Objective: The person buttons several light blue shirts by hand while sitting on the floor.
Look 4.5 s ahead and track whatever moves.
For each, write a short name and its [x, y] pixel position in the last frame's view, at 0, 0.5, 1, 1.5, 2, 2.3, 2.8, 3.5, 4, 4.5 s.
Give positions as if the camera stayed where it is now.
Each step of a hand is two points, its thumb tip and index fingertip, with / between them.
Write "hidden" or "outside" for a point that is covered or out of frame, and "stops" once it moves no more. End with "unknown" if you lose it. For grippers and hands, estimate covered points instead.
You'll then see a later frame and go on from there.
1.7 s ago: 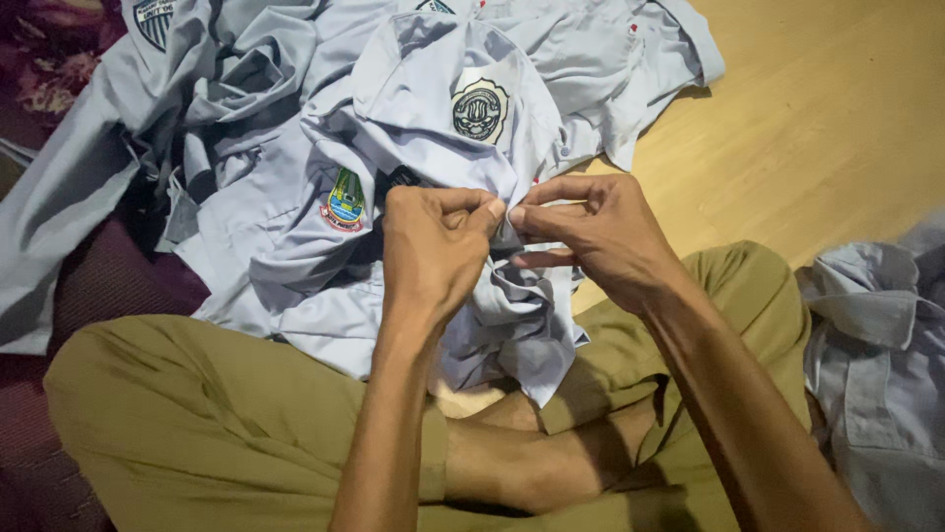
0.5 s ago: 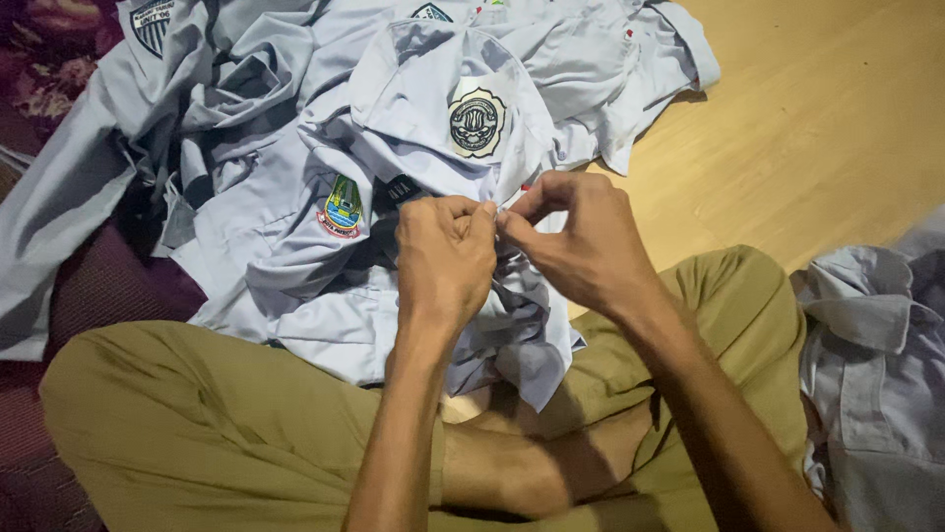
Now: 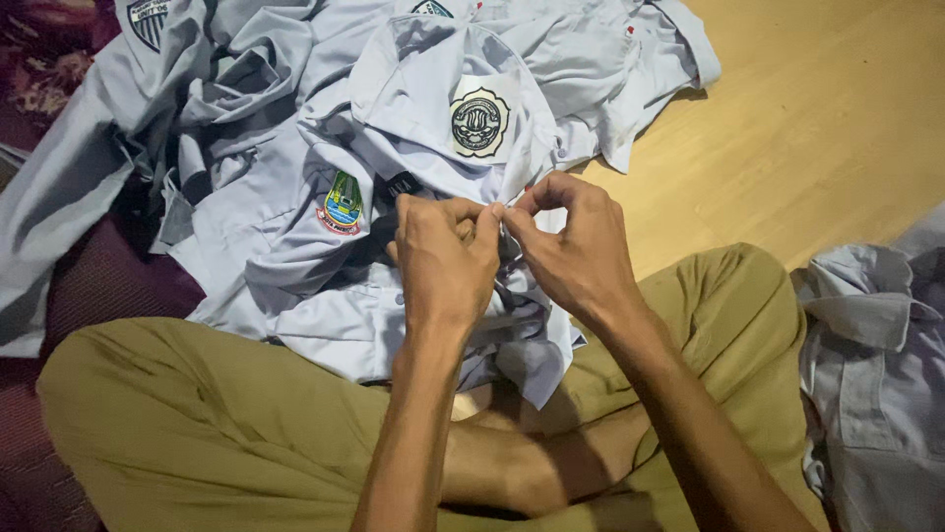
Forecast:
light blue shirt with round black-and-white badge: [450, 186] [449, 182] [450, 186] [451, 190] [478, 202] [481, 196] [493, 201] [476, 196] [474, 198] [471, 202]
left hand: [495, 210]/[490, 222] [497, 200]/[504, 211] [497, 218]/[497, 217] [505, 215]/[498, 218] [457, 150]/[432, 178] [436, 109]/[433, 120] [479, 104]/[468, 38] [476, 66]/[442, 7] [495, 49]/[479, 38] [463, 66]/[446, 78]
right hand: [508, 208]/[516, 218] [514, 196]/[519, 202] [509, 213]/[511, 212] [525, 166]/[505, 189] [506, 159]/[524, 145] [553, 99]/[534, 119] [537, 81]/[547, 68] [554, 22]/[559, 15] [505, 67]/[517, 30] [552, 55]/[579, 33]

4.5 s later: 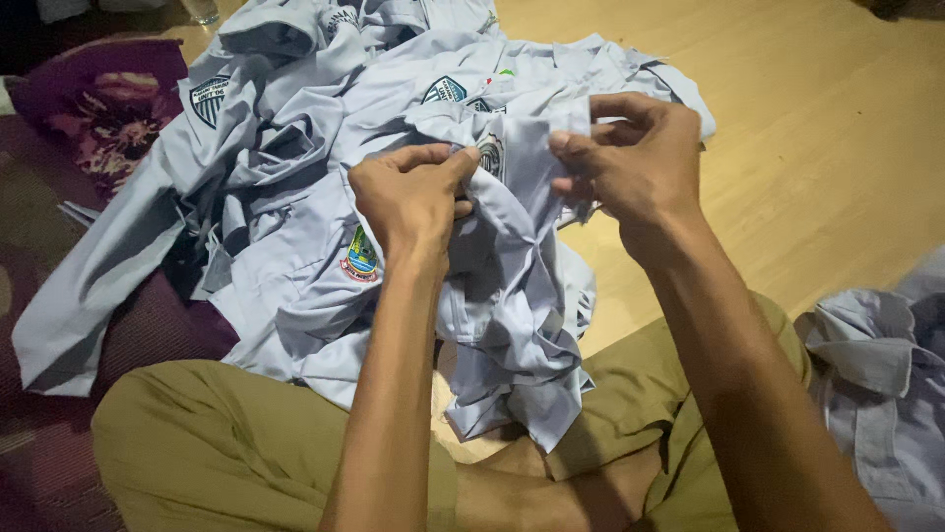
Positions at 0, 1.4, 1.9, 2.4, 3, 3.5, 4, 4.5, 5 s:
light blue shirt with round black-and-white badge: [480, 259] [481, 273] [487, 276] [484, 279] stops
left hand: [472, 145]/[457, 155] [502, 181]/[492, 177] [503, 192]/[505, 188] [503, 194]/[504, 194] [507, 198]/[512, 195] [502, 197]/[507, 198] [502, 207]/[507, 205] [501, 205]/[502, 211] [488, 201]/[501, 219]
right hand: [547, 137]/[569, 119] [517, 178]/[508, 176] [526, 189]/[526, 192] [540, 184]/[539, 196] [525, 189]/[521, 195] [517, 209]/[515, 200] [508, 215]/[515, 211] [503, 221]/[504, 213] [494, 220]/[498, 211]

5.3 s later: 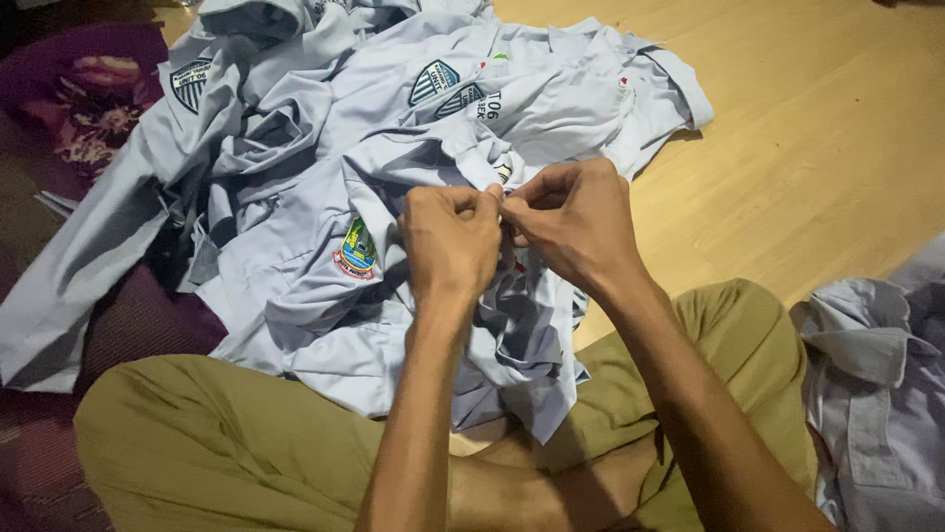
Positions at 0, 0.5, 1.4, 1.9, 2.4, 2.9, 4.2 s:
left hand: [488, 192]/[501, 212] [488, 204]/[496, 219] [497, 203]/[503, 200] [489, 206]/[490, 202] [487, 202]/[493, 194] [490, 218]/[490, 212] [472, 203]/[424, 190]
right hand: [504, 206]/[503, 206] [509, 216]/[508, 212] [510, 201]/[513, 195] [497, 202]/[500, 195] [504, 201]/[502, 199] [498, 214]/[513, 203] [535, 223]/[545, 197]

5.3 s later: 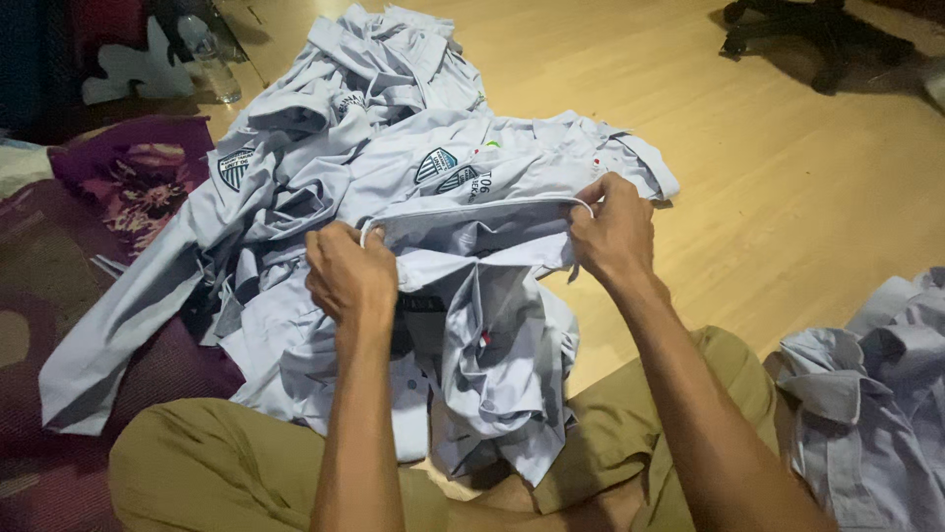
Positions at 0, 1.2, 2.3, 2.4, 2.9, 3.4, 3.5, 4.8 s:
light blue shirt with round black-and-white badge: [480, 325] [472, 319] [476, 316] [475, 314] [485, 317] [475, 313] [467, 316] [420, 329]
left hand: [371, 232]/[356, 241] [394, 230]/[382, 236] [437, 231]/[409, 208] [444, 226]/[418, 205] [479, 234]/[438, 216] [455, 207]/[404, 206] [437, 199]/[389, 194] [322, 240]/[298, 211]
right hand: [584, 210]/[580, 204] [525, 216]/[532, 200] [490, 225]/[525, 219] [505, 217]/[542, 212] [493, 220]/[521, 205] [458, 199]/[493, 182] [444, 226]/[473, 187] [476, 282]/[469, 192]

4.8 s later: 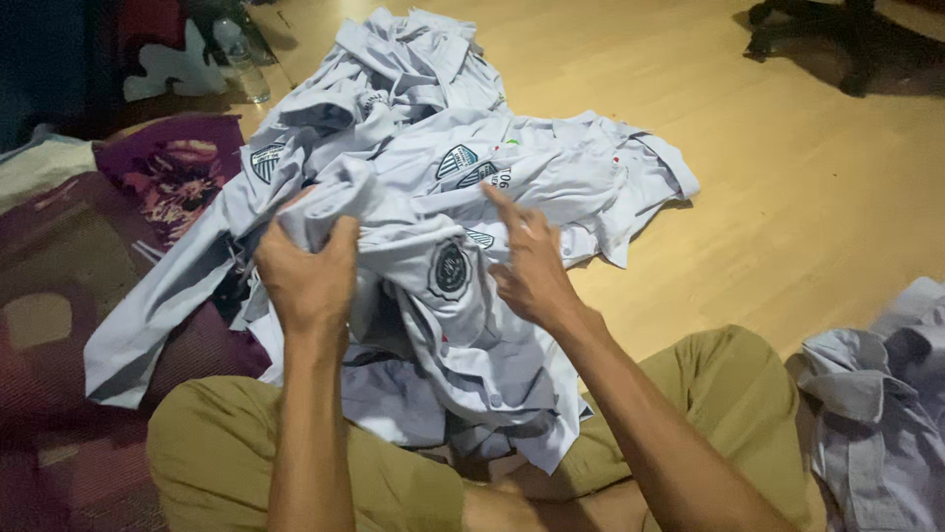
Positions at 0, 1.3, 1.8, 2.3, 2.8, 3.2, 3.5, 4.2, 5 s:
light blue shirt with round black-and-white badge: [440, 310] [412, 323] [407, 300] [386, 323] [461, 266] [443, 323] [435, 322] [427, 331] [431, 335]
left hand: [349, 223]/[328, 196] [241, 205]/[236, 214] [211, 207]/[207, 206] [193, 230]/[182, 223] [285, 216]/[272, 218] [260, 280]/[240, 299] [240, 282]/[227, 282] [232, 294]/[223, 295] [226, 299]/[215, 291]
right hand: [493, 269]/[488, 182] [562, 384]/[558, 318] [651, 289]/[657, 287] [537, 395]/[537, 331] [725, 273]/[732, 254] [673, 330]/[651, 297] [619, 288]/[603, 246] [603, 263]/[610, 258] [675, 294]/[693, 276]

